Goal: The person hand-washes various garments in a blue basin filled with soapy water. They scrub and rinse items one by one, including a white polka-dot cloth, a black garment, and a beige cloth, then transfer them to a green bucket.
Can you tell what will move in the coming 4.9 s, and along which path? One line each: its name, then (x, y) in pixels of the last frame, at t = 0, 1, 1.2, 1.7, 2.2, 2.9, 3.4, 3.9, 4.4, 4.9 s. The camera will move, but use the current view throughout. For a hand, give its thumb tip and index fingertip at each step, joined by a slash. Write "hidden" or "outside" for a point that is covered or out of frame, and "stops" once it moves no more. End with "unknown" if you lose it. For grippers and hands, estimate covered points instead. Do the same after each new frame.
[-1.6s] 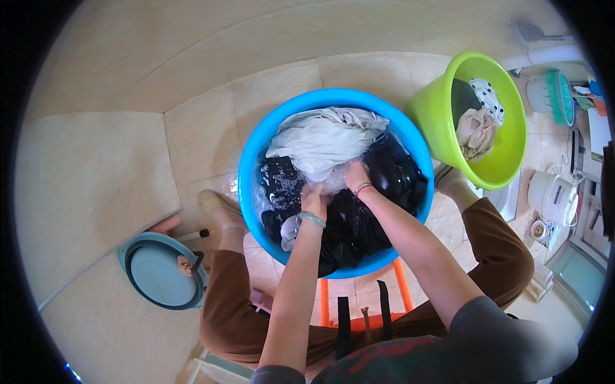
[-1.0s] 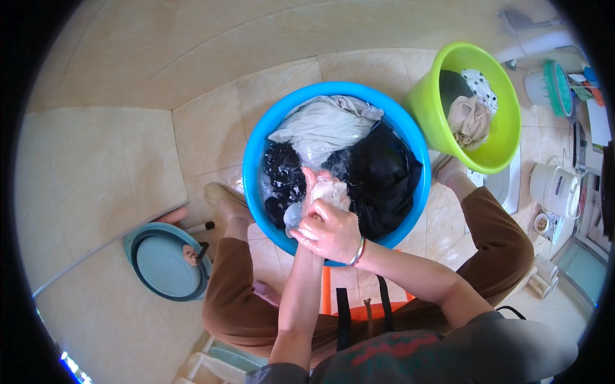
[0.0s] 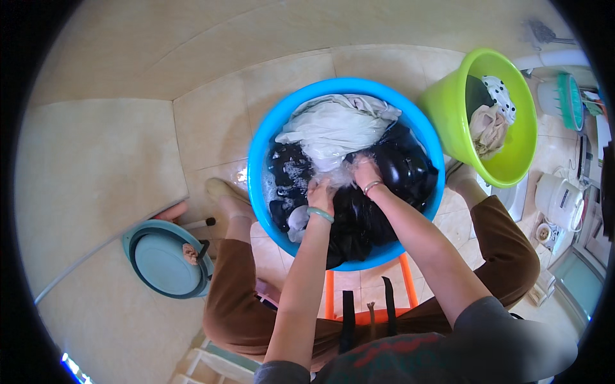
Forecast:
small cream cloth: (339, 176) (344, 208) (345, 180) (342, 175) (348, 207) (338, 167) (344, 172) (346, 218) (363, 219) (387, 233)
left hand: (326, 176)/(320, 170) (318, 185)/(328, 187) (309, 182)/(316, 174) (333, 174)/(326, 169) (332, 181)/(347, 191) (328, 182)/(314, 168) (341, 175)/(327, 161) (338, 201)/(347, 192) (372, 214)/(381, 209) (362, 222)/(401, 212)
right hand: (351, 165)/(353, 162) (342, 175)/(345, 181) (364, 153)/(365, 161) (352, 166)/(350, 160) (307, 254)/(323, 251) (356, 170)/(359, 157) (353, 169)/(349, 165) (359, 246)/(354, 237) (352, 196)/(339, 187) (394, 201)/(374, 188)

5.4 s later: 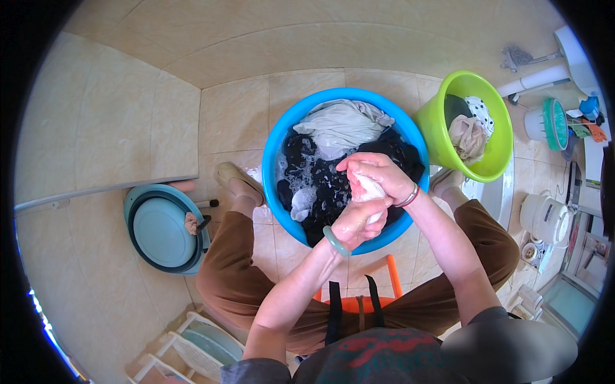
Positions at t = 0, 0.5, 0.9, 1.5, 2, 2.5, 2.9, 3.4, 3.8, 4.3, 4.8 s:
small cream cloth: (370, 195) (362, 187) (361, 172) (403, 147) (457, 95) stops
large light grey garment: (342, 126) (342, 126) (342, 126) (342, 126) (342, 126) (342, 126) (322, 133) (337, 134) (341, 128) (338, 171) (352, 177)
left hand: (388, 200)/(382, 209) (385, 203)/(378, 203) (377, 184)/(355, 167) (380, 135)/(392, 130) (413, 138)/(407, 129) (330, 150)/(320, 144) (334, 149)/(318, 139) (340, 147)/(336, 144) (303, 151)/(306, 152) (292, 166)/(307, 155) (351, 184)/(350, 178)
right hand: (351, 164)/(338, 168) (346, 160)/(348, 178) (370, 144)/(353, 147) (422, 133)/(414, 132) (472, 119)/(473, 115) (345, 131)/(350, 109) (339, 151)/(335, 135) (345, 139)/(341, 129) (362, 149)/(359, 137) (345, 219)/(341, 208) (341, 163)/(340, 144)

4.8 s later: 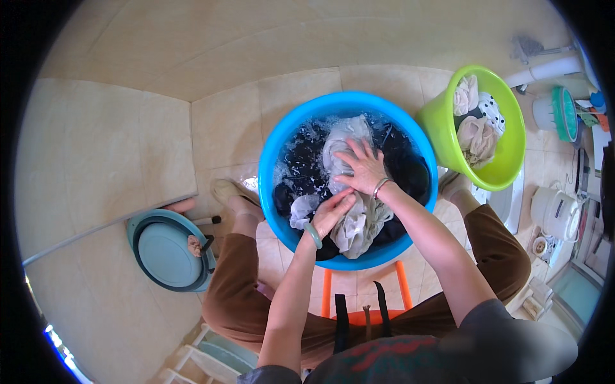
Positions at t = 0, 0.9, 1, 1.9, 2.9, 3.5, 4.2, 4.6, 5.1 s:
large light grey garment: (353, 192) (350, 221) (352, 221) (355, 225) stops
dark navy garment with blue stripe: (304, 163) (307, 186) (310, 191) (354, 206) (348, 177) (360, 195) (339, 208) (322, 186) (320, 178)
left hand: (353, 199)/(352, 190) (310, 209)/(302, 192) (309, 210)/(305, 192) (339, 240)/(314, 205) (305, 194)/(305, 176) (318, 202)/(322, 204) (310, 189)/(308, 182) (327, 208)/(332, 196) (325, 206)/(329, 195)
right hand: (340, 175)/(338, 154) (364, 229)/(372, 224) (365, 226)/(374, 223) (362, 157)/(335, 167) (388, 173)/(389, 164) (394, 201)/(401, 175) (337, 253)/(338, 238) (314, 162)/(311, 139) (337, 165)/(345, 158)

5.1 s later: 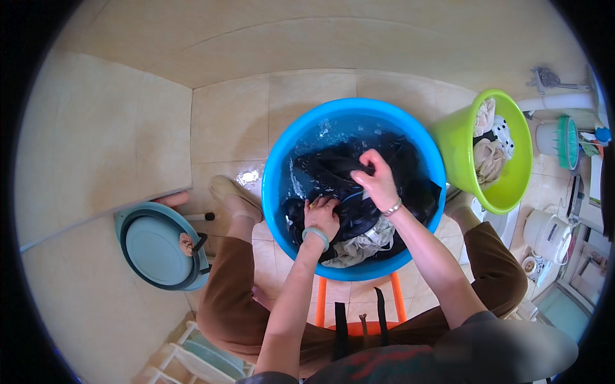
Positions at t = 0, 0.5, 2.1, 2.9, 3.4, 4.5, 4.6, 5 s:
dark navy garment with blue stripe: (341, 187) (350, 200) (357, 184) (344, 169) (354, 164) (356, 168) (355, 158) (352, 161)
left hand: (332, 212)/(336, 202) (332, 168)/(326, 152) (347, 163)/(364, 157) (333, 160)/(326, 152) (337, 145)/(359, 149) (336, 159)/(329, 157) (340, 166)/(320, 149) (343, 174)/(341, 152)
right hand: (354, 174)/(363, 167) (352, 256)/(359, 243) (339, 206)/(353, 207) (361, 174)/(369, 150) (340, 205)/(353, 193) (381, 144)/(385, 144) (384, 147)/(391, 134) (373, 165)/(374, 149)

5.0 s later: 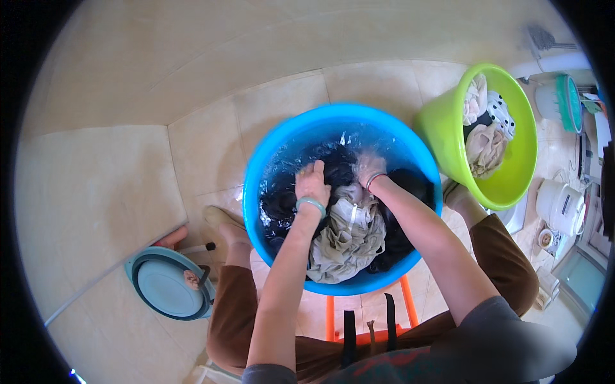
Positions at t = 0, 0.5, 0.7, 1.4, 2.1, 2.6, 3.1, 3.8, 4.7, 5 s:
dark navy garment with blue stripe: (334, 171) (339, 198) (339, 209) (342, 197) (318, 187) (332, 207) (335, 192) (319, 181) (332, 214) (331, 184)
left hand: (326, 187)/(320, 165) (304, 167)/(338, 155) (314, 186)/(343, 168) (311, 183)/(317, 182) (303, 168)/(312, 158) (311, 193)/(321, 176) (302, 182)/(307, 175) (308, 167)/(317, 155) (302, 197)/(315, 185) (295, 186)/(295, 181)
right hand: (359, 169)/(358, 151) (319, 273)/(326, 260) (308, 277)/(305, 262) (347, 156)/(354, 150) (318, 200)/(323, 192) (293, 251)/(298, 243) (352, 159)/(358, 157) (325, 201)/(333, 190) (316, 187)/(322, 190) (365, 156)/(372, 156)

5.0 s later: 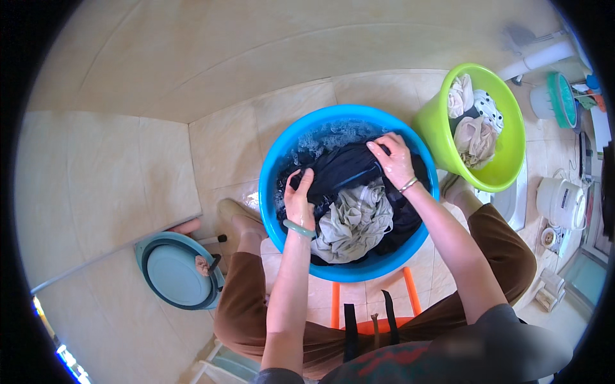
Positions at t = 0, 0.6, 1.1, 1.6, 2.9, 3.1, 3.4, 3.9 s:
dark navy garment with blue stripe: (338, 172) (339, 161) (339, 156) (342, 152) (333, 162) (339, 160) (349, 152) (366, 217)
left hand: (307, 172)/(307, 169) (337, 178)/(330, 166) (329, 165)/(324, 159) (343, 160)/(328, 143) (343, 178)/(337, 167) (345, 174)/(340, 161) (331, 177)/(350, 174) (343, 197)/(361, 200)
right hand: (367, 147)/(374, 149) (360, 170)/(357, 157) (360, 161)/(360, 154) (349, 177)/(351, 127) (361, 165)/(353, 150) (365, 162)/(358, 142) (371, 170)/(365, 140) (400, 196)/(385, 193)

